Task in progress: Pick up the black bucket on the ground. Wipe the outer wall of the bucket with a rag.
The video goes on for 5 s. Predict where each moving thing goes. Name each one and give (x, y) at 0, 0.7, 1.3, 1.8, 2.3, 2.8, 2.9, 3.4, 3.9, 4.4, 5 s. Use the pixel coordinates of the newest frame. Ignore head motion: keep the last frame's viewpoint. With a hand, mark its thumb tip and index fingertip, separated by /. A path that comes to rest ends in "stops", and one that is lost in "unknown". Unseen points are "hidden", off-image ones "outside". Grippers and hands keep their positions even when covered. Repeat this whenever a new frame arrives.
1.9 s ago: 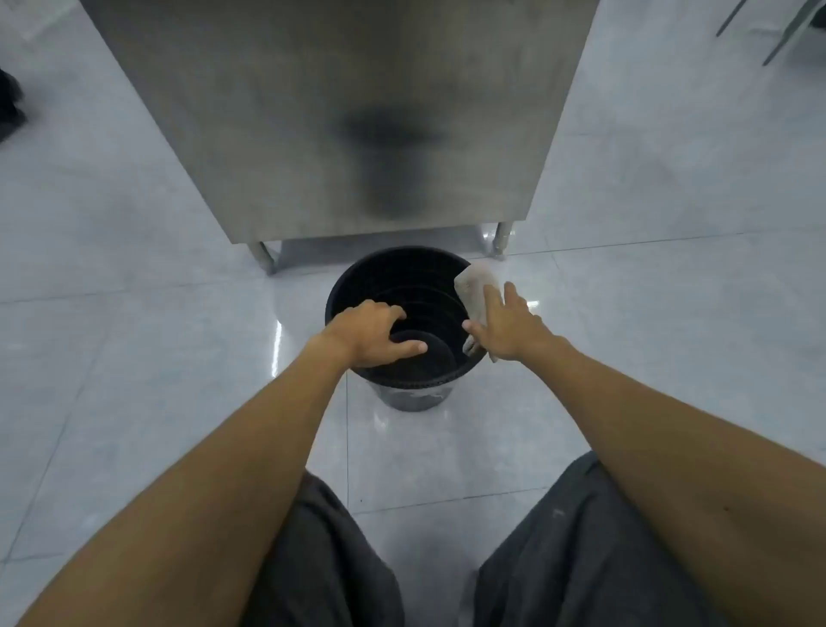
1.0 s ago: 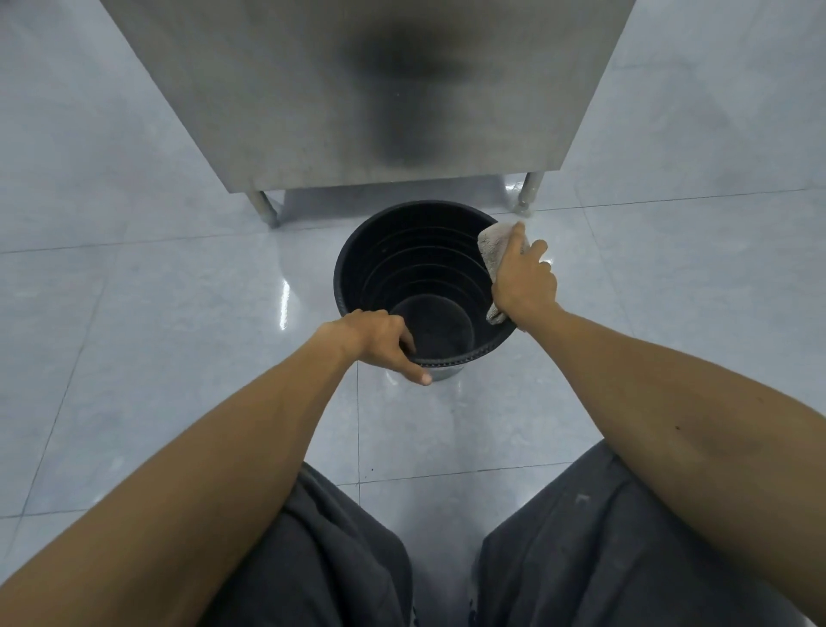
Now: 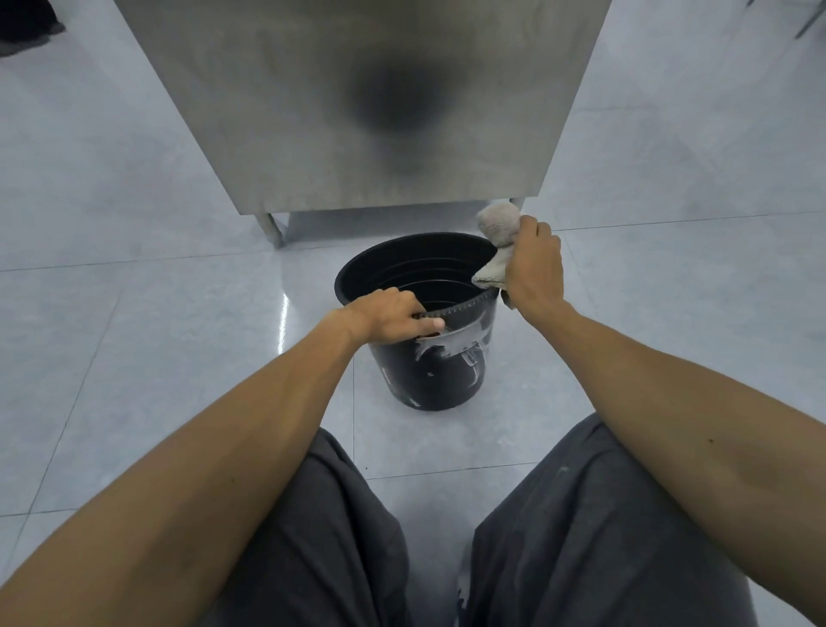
black plastic bucket: (423, 323) (397, 398) (441, 363) (444, 342) (468, 308) (460, 311) (465, 300) (450, 270) (469, 264) (445, 270) (449, 272)
light gray rag: (497, 246) (507, 267) (467, 262) (466, 281) (427, 313) (521, 274) (493, 264) (503, 253) (401, 257) (488, 228) (528, 254)
left hand: (442, 321)/(403, 333) (396, 287)/(360, 322) (408, 249)/(384, 299) (396, 240)/(371, 296) (385, 230)/(385, 301) (385, 227)/(383, 297) (379, 223)/(378, 294) (341, 215)/(377, 263) (342, 215)/(375, 252) (332, 219)/(364, 264) (329, 222)/(370, 252)
right hand: (518, 258)/(521, 229) (536, 232)/(535, 237) (472, 260)/(476, 243) (458, 252)/(458, 238) (432, 351)/(412, 292) (523, 245)/(530, 209) (492, 254)/(500, 206) (520, 234)/(519, 199) (419, 295)/(395, 242) (496, 222)/(499, 179) (550, 215)/(547, 181)

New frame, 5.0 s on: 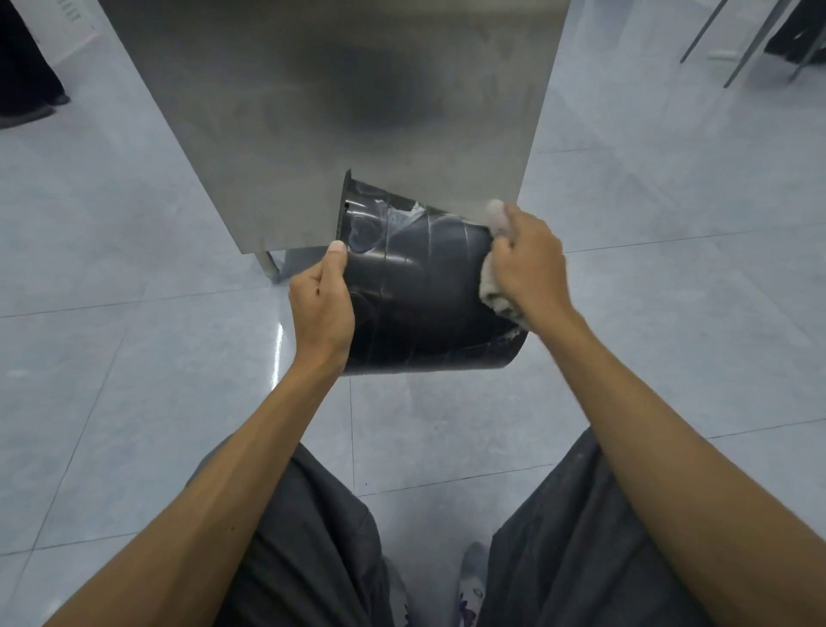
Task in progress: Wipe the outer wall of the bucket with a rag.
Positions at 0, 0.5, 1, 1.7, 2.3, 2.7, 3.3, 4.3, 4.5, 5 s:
black plastic bucket: (430, 284) (435, 291) (430, 284) (430, 298) (420, 298) (423, 289) (423, 286) (442, 285) (447, 301) (450, 322)
light gray rag: (494, 269) (447, 248) (491, 269) (444, 258) (437, 264) (478, 239) (415, 252) (519, 261) (525, 263) (525, 270)
left hand: (333, 247)/(366, 268) (354, 248)/(364, 303) (340, 246)/(359, 288) (340, 244)/(357, 287) (335, 249)/(365, 278) (331, 238)/(354, 274) (325, 244)/(356, 277) (350, 233)/(383, 253) (326, 231)/(385, 269) (318, 224)/(363, 252)
right hand: (508, 236)/(505, 210) (448, 240)/(448, 207) (497, 229)/(485, 225) (447, 224)/(445, 183) (445, 237)/(431, 195) (489, 208)/(487, 167) (391, 281)/(416, 200) (520, 229)/(530, 197) (526, 233)/(537, 195) (527, 242)/(539, 199)

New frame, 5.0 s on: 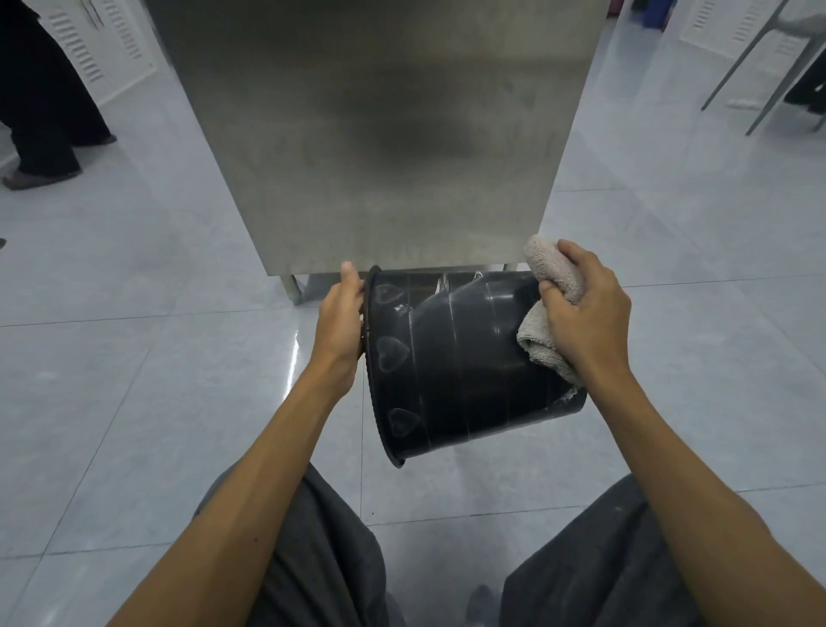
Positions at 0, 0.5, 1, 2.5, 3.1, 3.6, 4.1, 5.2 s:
black plastic bucket: (467, 357) (458, 383) (463, 363) (428, 314) (417, 319) (458, 322) (444, 335) (456, 335)
light gray rag: (543, 310) (540, 325) (550, 313) (504, 274) (432, 290) (380, 330) (526, 293) (420, 313)
left hand: (348, 258)/(388, 284) (347, 286)/(382, 302) (369, 279)/(410, 293) (330, 252)/(357, 262) (316, 265)/(351, 271) (343, 268)/(368, 283) (349, 272)/(388, 282) (371, 274)/(404, 285)
right hand: (546, 284)/(559, 243) (539, 299)/(555, 256) (556, 305)/(579, 262) (523, 274)/(514, 239) (454, 294)/(443, 250) (387, 364)/(379, 327) (538, 251)/(531, 236) (429, 299)/(421, 264)

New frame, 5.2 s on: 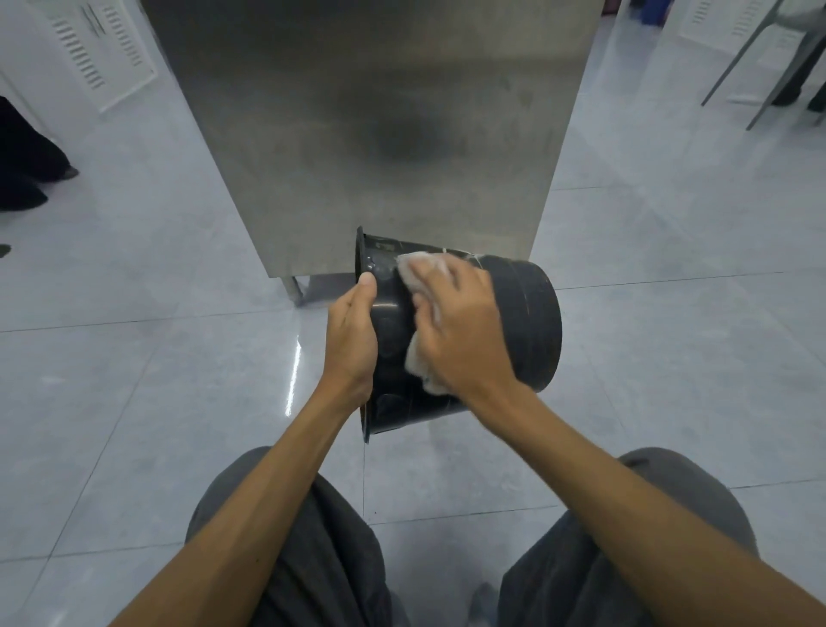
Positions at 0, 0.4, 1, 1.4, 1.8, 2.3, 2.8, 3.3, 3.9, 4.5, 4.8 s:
black plastic bucket: (454, 331) (440, 331) (455, 352) (459, 368) (457, 359) (459, 346) (442, 319) (439, 320) (428, 332) (426, 329) (411, 328)
light gray rag: (418, 310) (516, 295) (545, 324) (542, 331) (531, 326) (551, 312) (415, 296) (431, 293) (493, 291) (402, 303) (470, 277)
left hand: (369, 272)/(402, 283) (349, 270)/(370, 278) (354, 291)/(389, 292) (351, 283)/(390, 296) (348, 277)/(381, 295) (374, 277)/(408, 292) (338, 264)/(376, 275) (352, 262)/(386, 278) (337, 269)/(368, 276) (327, 275)/(366, 281) (313, 276)/(346, 279)
right hand: (426, 296)/(418, 262) (521, 253)/(514, 236) (557, 268)/(558, 249) (555, 271)/(557, 252) (542, 272)/(543, 249) (554, 262)/(554, 251) (445, 318)/(432, 268) (445, 306)/(443, 257) (512, 262)/(505, 248) (425, 315)/(419, 264) (479, 278)/(487, 236)

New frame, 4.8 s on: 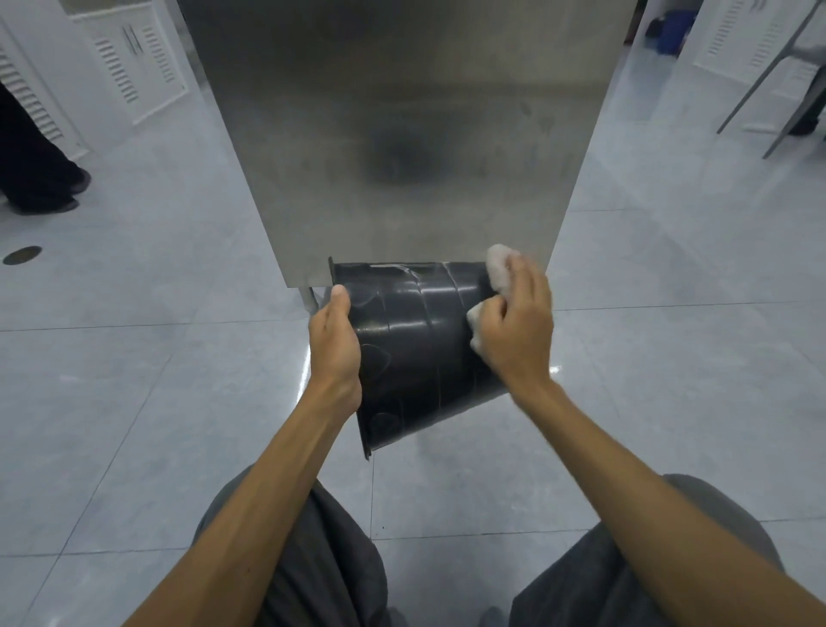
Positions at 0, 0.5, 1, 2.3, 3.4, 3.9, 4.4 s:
black plastic bucket: (432, 343) (425, 319) (457, 334) (486, 380) (483, 373) (478, 355) (453, 361)
light gray rag: (490, 295) (496, 293) (482, 293) (556, 338) (532, 318) (462, 293) (436, 305)
left hand: (340, 289)/(371, 293) (329, 278)/(363, 279) (383, 289)/(416, 299) (389, 285)/(437, 308) (405, 280)/(432, 300) (387, 280)/(428, 300) (379, 289)/(414, 308)
right hand: (500, 296)/(509, 256) (503, 311)/(518, 263) (492, 284)/(486, 247) (566, 292)/(565, 280) (532, 300)/(533, 303) (467, 321)/(466, 276) (439, 327)/(451, 280)

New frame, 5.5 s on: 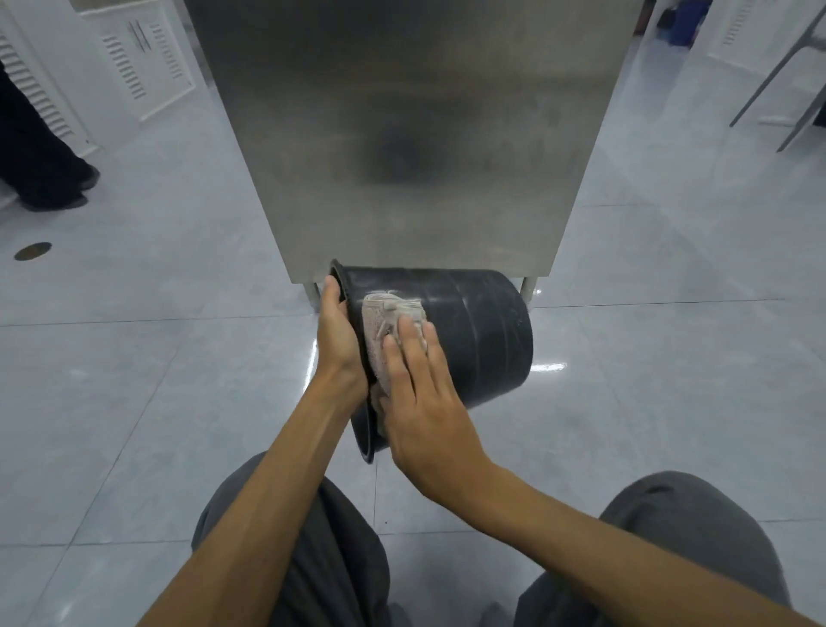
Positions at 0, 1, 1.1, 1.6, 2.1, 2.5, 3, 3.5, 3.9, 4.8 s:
black plastic bucket: (436, 343) (450, 352) (462, 351) (447, 379) (471, 382) (456, 381) (474, 358) (491, 358) (489, 408) (471, 361)
light gray rag: (390, 331) (426, 352) (431, 331) (492, 300) (454, 332) (492, 322) (491, 306) (578, 326) (566, 343) (487, 333)
left hand: (332, 277)/(390, 297) (344, 285)/(375, 295) (354, 278)/(390, 292) (373, 284)/(404, 311) (374, 293)/(405, 313) (372, 293)/(406, 312) (399, 304)/(433, 328) (415, 306)/(443, 312) (383, 305)/(428, 331) (377, 294)/(423, 311)
right hand: (389, 389)/(397, 336) (434, 405)/(433, 356) (448, 378)/(446, 324) (502, 299)/(493, 291) (466, 370)/(467, 315) (493, 339)/(498, 297) (498, 317)/(498, 276) (573, 303)/(595, 283) (562, 332)/(571, 300) (472, 343)/(506, 300)

